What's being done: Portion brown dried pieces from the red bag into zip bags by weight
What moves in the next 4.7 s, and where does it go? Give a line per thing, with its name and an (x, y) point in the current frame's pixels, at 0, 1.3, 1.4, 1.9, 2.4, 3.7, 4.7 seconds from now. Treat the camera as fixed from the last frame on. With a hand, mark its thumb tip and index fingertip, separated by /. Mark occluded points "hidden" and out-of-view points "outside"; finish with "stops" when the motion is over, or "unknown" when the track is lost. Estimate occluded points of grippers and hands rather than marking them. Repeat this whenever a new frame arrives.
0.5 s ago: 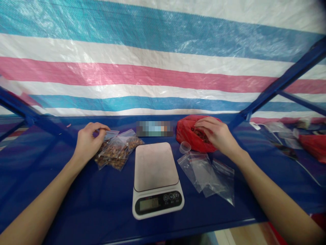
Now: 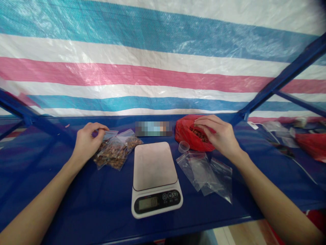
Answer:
right hand: (201, 125)/(193, 126) (207, 126)/(200, 128) (206, 128)/(199, 129) (195, 132)/(189, 133) (187, 143)/(182, 146) (185, 146)/(180, 149) (189, 144)/(189, 147)

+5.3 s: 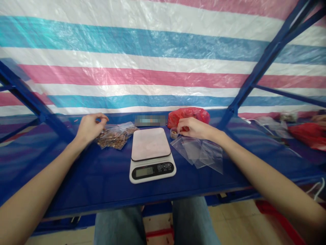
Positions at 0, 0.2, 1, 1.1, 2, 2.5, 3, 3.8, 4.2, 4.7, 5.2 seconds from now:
right hand: (179, 133)/(179, 136) (179, 128)/(179, 129) (189, 123)/(185, 122) (190, 125)/(183, 124) (189, 120)/(182, 119) (185, 112)/(185, 114) (171, 131)/(170, 132) (184, 126)/(176, 125) (186, 121)/(181, 125) (176, 123)/(175, 124) (174, 125)/(171, 125)

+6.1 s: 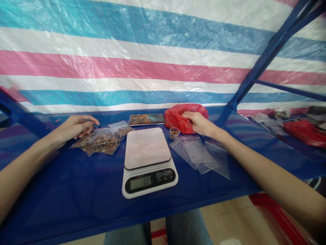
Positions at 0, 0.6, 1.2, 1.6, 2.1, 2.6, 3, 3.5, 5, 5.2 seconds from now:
right hand: (188, 124)/(180, 125) (175, 119)/(175, 121) (167, 128)/(168, 126) (189, 115)/(183, 115) (186, 122)/(178, 123) (184, 115)/(182, 116) (173, 123)/(173, 124) (173, 128)/(171, 128) (184, 124)/(173, 127) (189, 126)/(175, 128)

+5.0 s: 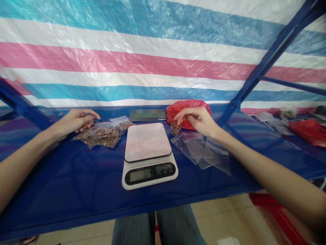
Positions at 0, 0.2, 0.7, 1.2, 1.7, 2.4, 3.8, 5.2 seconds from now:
right hand: (185, 119)/(174, 122) (191, 121)/(176, 123) (186, 120)/(179, 120) (183, 123)/(178, 123) (187, 121)/(182, 121) (193, 104)/(189, 105) (174, 124)/(167, 120) (191, 150)/(197, 146)

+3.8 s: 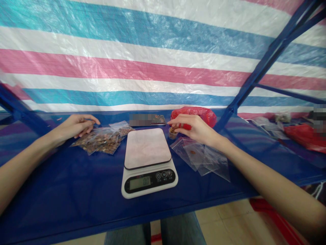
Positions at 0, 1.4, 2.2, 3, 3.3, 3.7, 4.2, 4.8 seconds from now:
clear zip bag: (196, 154) (196, 154) (196, 154) (196, 154) (196, 154) (194, 146) (173, 111) (139, 78)
left hand: (96, 125)/(99, 124) (97, 125)/(99, 124) (97, 125)/(99, 124) (97, 125)/(99, 124) (96, 125)/(99, 125) (98, 123)/(99, 123) (130, 102)/(133, 110) (153, 81)/(146, 88)
right hand: (174, 130)/(166, 126) (190, 156)/(196, 152) (175, 131)/(175, 131) (186, 146)/(189, 141) (187, 144)/(186, 137) (186, 136)/(193, 134) (174, 101)/(174, 106) (144, 68)/(150, 75)

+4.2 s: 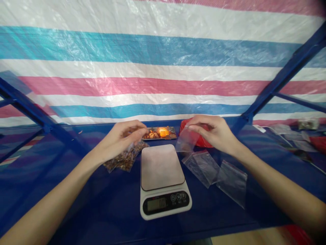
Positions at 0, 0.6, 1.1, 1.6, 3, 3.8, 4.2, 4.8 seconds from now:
clear zip bag: (187, 140) (156, 114) (158, 111) (157, 117) (157, 121) (145, 139) (144, 142) (146, 145)
left hand: (146, 130)/(147, 134) (166, 108)/(159, 112) (163, 117)/(161, 118) (162, 112)/(164, 117) (155, 119)/(158, 118) (149, 133)/(151, 134) (145, 137)/(147, 135) (151, 140)/(153, 137)
right hand: (187, 126)/(186, 130) (159, 99)/(165, 102) (160, 106)/(165, 109) (163, 108)/(161, 110) (167, 121)/(151, 125) (180, 140)/(178, 130) (180, 156)/(181, 145) (179, 153)/(179, 145)

